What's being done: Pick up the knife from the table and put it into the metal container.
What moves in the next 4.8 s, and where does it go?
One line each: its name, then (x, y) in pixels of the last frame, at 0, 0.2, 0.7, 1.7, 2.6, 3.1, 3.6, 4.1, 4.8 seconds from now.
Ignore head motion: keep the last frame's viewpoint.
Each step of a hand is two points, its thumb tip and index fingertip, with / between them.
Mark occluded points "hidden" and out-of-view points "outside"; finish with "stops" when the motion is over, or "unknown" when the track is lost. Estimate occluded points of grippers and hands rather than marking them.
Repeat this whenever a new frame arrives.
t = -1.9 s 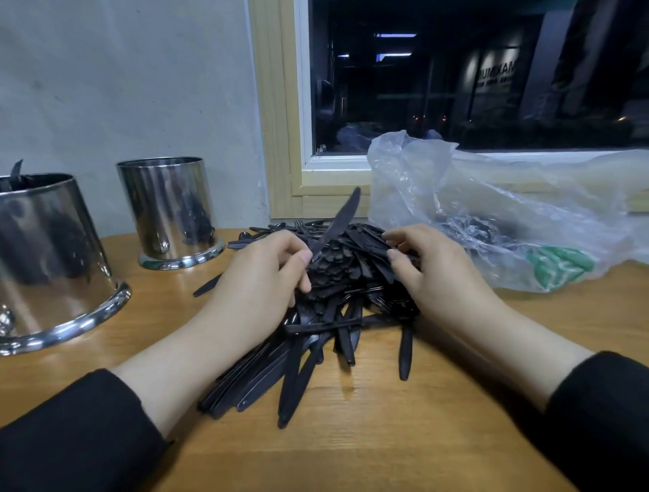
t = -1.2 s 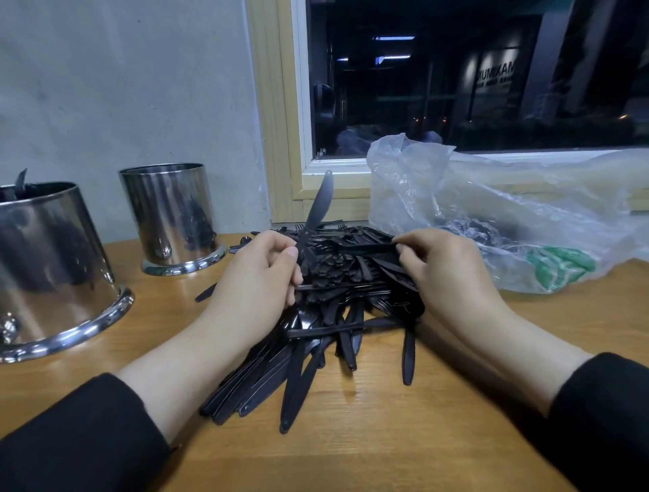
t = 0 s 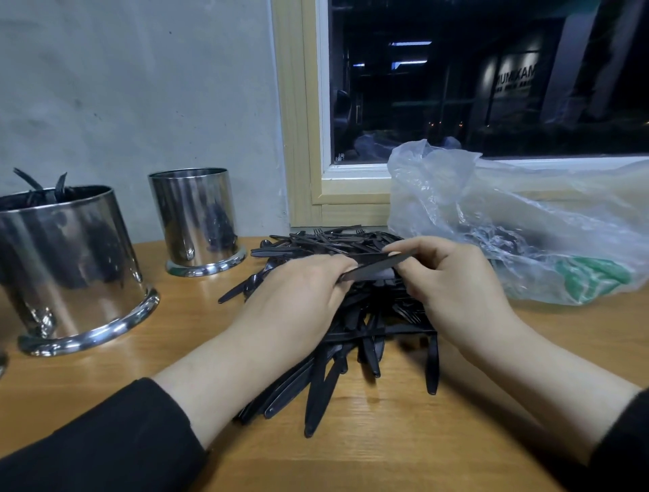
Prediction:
bunch of black plastic knives: (360, 272) (359, 263) (297, 228) (304, 226) (310, 228) (308, 225) (348, 249) (352, 250) (317, 228)
black plastic fork: (360, 259) (369, 235) (375, 229) (334, 240) (342, 238) (341, 233) (380, 268) (385, 272) (345, 232)
black plastic fork: hidden hidden hidden hidden (396, 300) (406, 270) (381, 277) (388, 270) (347, 230)
black plastic knife: (375, 333) (375, 333) (375, 333) (370, 336) (409, 383) stops
left hand: (346, 269)/(355, 283) (355, 269)/(334, 298) (333, 240)/(305, 276) (322, 245)/(345, 245) (322, 249)/(340, 256) (328, 243)/(330, 266) (357, 272)/(366, 298) (371, 281)/(381, 288) (327, 259)/(351, 254)
right hand: (394, 253)/(385, 259) (419, 241)/(411, 242) (420, 244)/(417, 245) (395, 321)/(425, 319) (427, 316)/(450, 314) (457, 216)/(469, 235) (423, 235)/(430, 247) (419, 238)/(417, 257) (414, 276)/(413, 272)

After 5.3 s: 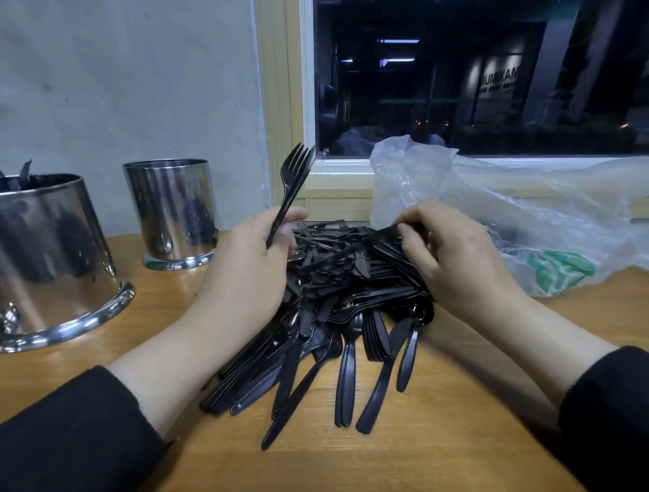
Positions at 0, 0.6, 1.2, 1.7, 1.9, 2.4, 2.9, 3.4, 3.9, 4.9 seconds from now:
bunch of black plastic knives: (284, 208) (310, 232) (305, 227) (291, 216) (280, 215) (275, 216) (258, 229) (260, 230) (284, 229) (347, 264)
black plastic fork: (289, 193) (305, 209) (275, 211) (262, 214) (250, 209) (243, 214) hidden hidden hidden hidden
black plastic knife: (350, 250) (326, 233) (322, 220) (305, 213) (294, 203) (289, 212) (279, 217) (282, 210) hidden hidden
pair of black plastic knives: hidden hidden hidden (365, 232) (375, 226) (361, 246) (353, 233) (320, 272) (343, 285) (377, 266)
left hand: (282, 222)/(310, 214) (327, 249)/(318, 272) (315, 245)/(323, 254) (307, 234)/(293, 258) (296, 230)/(302, 244) (293, 225)/(299, 251) (290, 223)/(308, 240) (304, 213)/(319, 225) (307, 231)/(309, 261) (382, 302)/(366, 331)
right hand: (403, 227)/(401, 228) (391, 213)/(387, 209) (364, 285)/(356, 272) (402, 225)/(391, 214) (426, 199)/(420, 187) (408, 209)/(404, 216) (399, 213)/(391, 203) (337, 274)/(320, 247) (384, 219)/(377, 211) (365, 260)/(365, 285)

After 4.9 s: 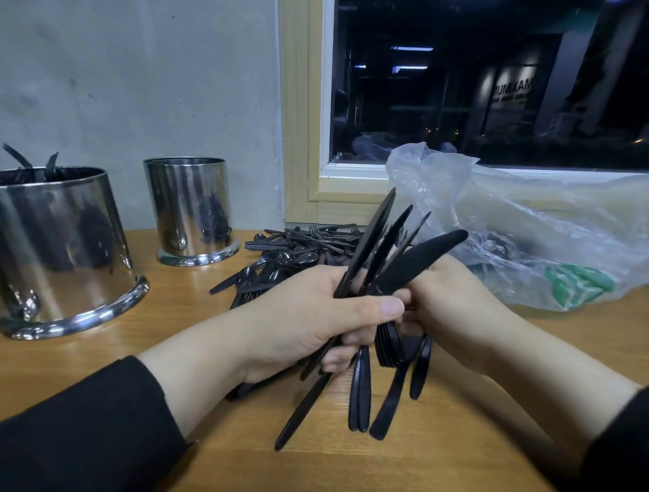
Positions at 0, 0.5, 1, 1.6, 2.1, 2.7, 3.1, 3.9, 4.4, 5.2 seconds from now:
bunch of black plastic knives: (370, 269) (308, 222) (343, 244) (295, 223) (297, 221) (293, 217) (322, 231) (334, 237) (332, 239) (345, 249)
bunch of black plastic forks: hidden (428, 241) (404, 252) (326, 220) (330, 216) (328, 214) (360, 229) (379, 253) (391, 268) (373, 251)
black plastic fork: hidden (393, 309) (393, 309) (382, 310) (383, 306) (391, 233) (394, 257) (382, 262) hidden hidden
black plastic knife: (398, 383) (398, 383) (398, 383) (398, 383) (398, 383) (398, 383) (398, 383) (398, 383) (398, 383) (415, 390)
left hand: (403, 308)/(388, 337) (341, 232)/(337, 260) (358, 250)/(363, 287) (314, 239)/(332, 254) (314, 237)/(333, 250) (312, 233)/(330, 253) (339, 249)/(357, 266) (365, 271)/(354, 306) (359, 261)/(374, 283) (371, 273)/(382, 310)
right hand: (383, 265)/(382, 291) (449, 210)/(438, 227) (423, 218)/(404, 234) (368, 315)/(360, 303) (383, 307)/(368, 304) (397, 234)/(392, 269) (390, 238)/(380, 255) (391, 233)/(392, 256) (412, 219)/(418, 253) (415, 343)/(408, 339)

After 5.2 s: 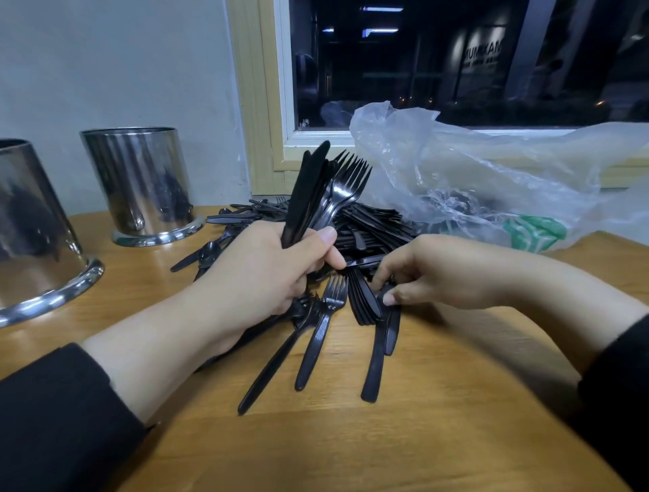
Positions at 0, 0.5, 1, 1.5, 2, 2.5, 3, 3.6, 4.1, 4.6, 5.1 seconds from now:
bunch of black plastic knives: (301, 208) (300, 209) (278, 192) (312, 208) (280, 194) (276, 185) (262, 182) (248, 182) (255, 179) (277, 192) (262, 194)
bunch of black plastic forks: (330, 208) (329, 207) (301, 190) (335, 171) (307, 187) (306, 180) (295, 175) (280, 174) (253, 142) (307, 184) (303, 170)
black plastic knife: (379, 343) (385, 341) (354, 317) (338, 247) hidden hidden hidden hidden hidden hidden hidden
pair of black plastic knives: hidden hidden hidden hidden hidden hidden (378, 230) (374, 198) (340, 218) (352, 174) (313, 209)
left hand: (330, 232)/(343, 268) (330, 230)/(342, 264) (305, 210)/(320, 241) (330, 220)/(314, 269) (315, 207)/(287, 248) (301, 195)/(276, 252) (296, 192)/(277, 250) (280, 189)/(285, 238) (264, 175)/(257, 220) (311, 210)/(300, 248) (293, 191)/(306, 226)
right hand: (381, 300)/(374, 297) (399, 303)/(389, 297) (391, 288)/(386, 293) (372, 230)/(380, 237) (399, 209)/(398, 227) (393, 238)/(394, 242) (371, 227)/(378, 231) (378, 199)/(382, 214) (349, 218)/(357, 227) (371, 162)/(349, 197) (324, 208)/(315, 214)

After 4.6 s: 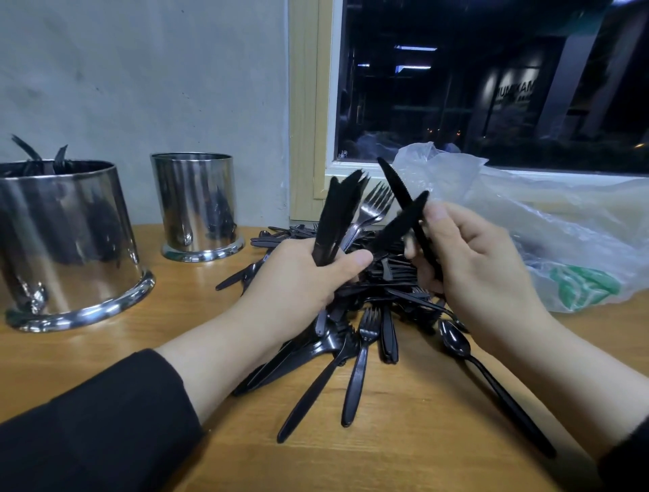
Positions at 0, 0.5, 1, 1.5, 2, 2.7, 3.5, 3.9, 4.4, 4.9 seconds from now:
bunch of black plastic knives: (333, 228) (319, 229) (325, 231) (367, 263) (341, 227) outside outside (57, 266) (93, 263) (219, 51)
bunch of black plastic forks: (360, 221) (358, 209) (356, 207) (415, 255) (405, 230) (114, 55) (60, 140) (44, 165) stops
pair of black plastic knives: (408, 218) (368, 247) (339, 232) hidden hidden hidden hidden hidden hidden hidden
left hand: (365, 248)/(349, 283) (349, 229)/(358, 262) (360, 233)/(373, 257) (404, 271)/(366, 308) (368, 241)/(365, 284) outside/(11, 192) outside (129, 274)/(107, 304) (126, 287)/(141, 287) (160, 133)/(166, 103)
right hand: (429, 208)/(403, 239) (379, 248)/(370, 252) (373, 248)/(363, 255) (420, 209)/(414, 258) (412, 191)/(411, 230) outside/(134, 36) outside (14, 164)/(71, 228) (49, 228)/(96, 258) (212, 4)/(223, 51)

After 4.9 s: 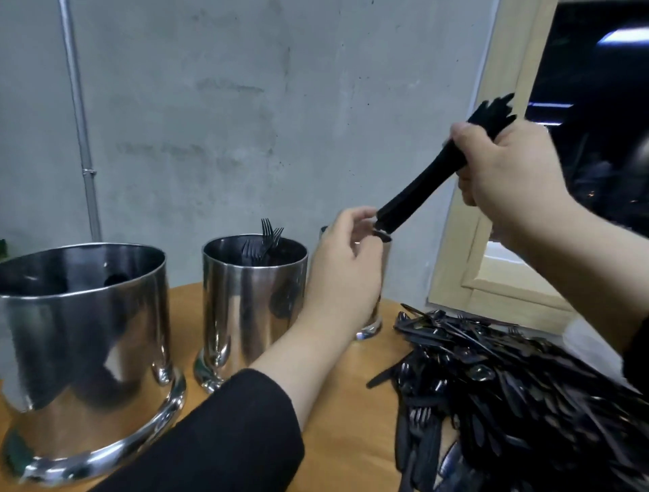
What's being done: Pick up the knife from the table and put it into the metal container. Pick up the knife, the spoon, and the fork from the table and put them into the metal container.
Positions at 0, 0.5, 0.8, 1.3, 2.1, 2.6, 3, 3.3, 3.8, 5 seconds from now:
bunch of black plastic knives: (444, 164) (372, 215) hidden hidden hidden hidden hidden hidden hidden hidden
translucent plastic bag: (598, 350) (598, 350) (598, 350) (598, 350) outside outside stops
left hand: (368, 236)/(378, 207) (371, 254)/(366, 219) (403, 261)/(410, 230) outside outside outside outside outside outside outside
right hand: (454, 125)/(446, 163) (361, 205)/(381, 220) (415, 199)/(417, 225) outside outside outside outside outside outside outside

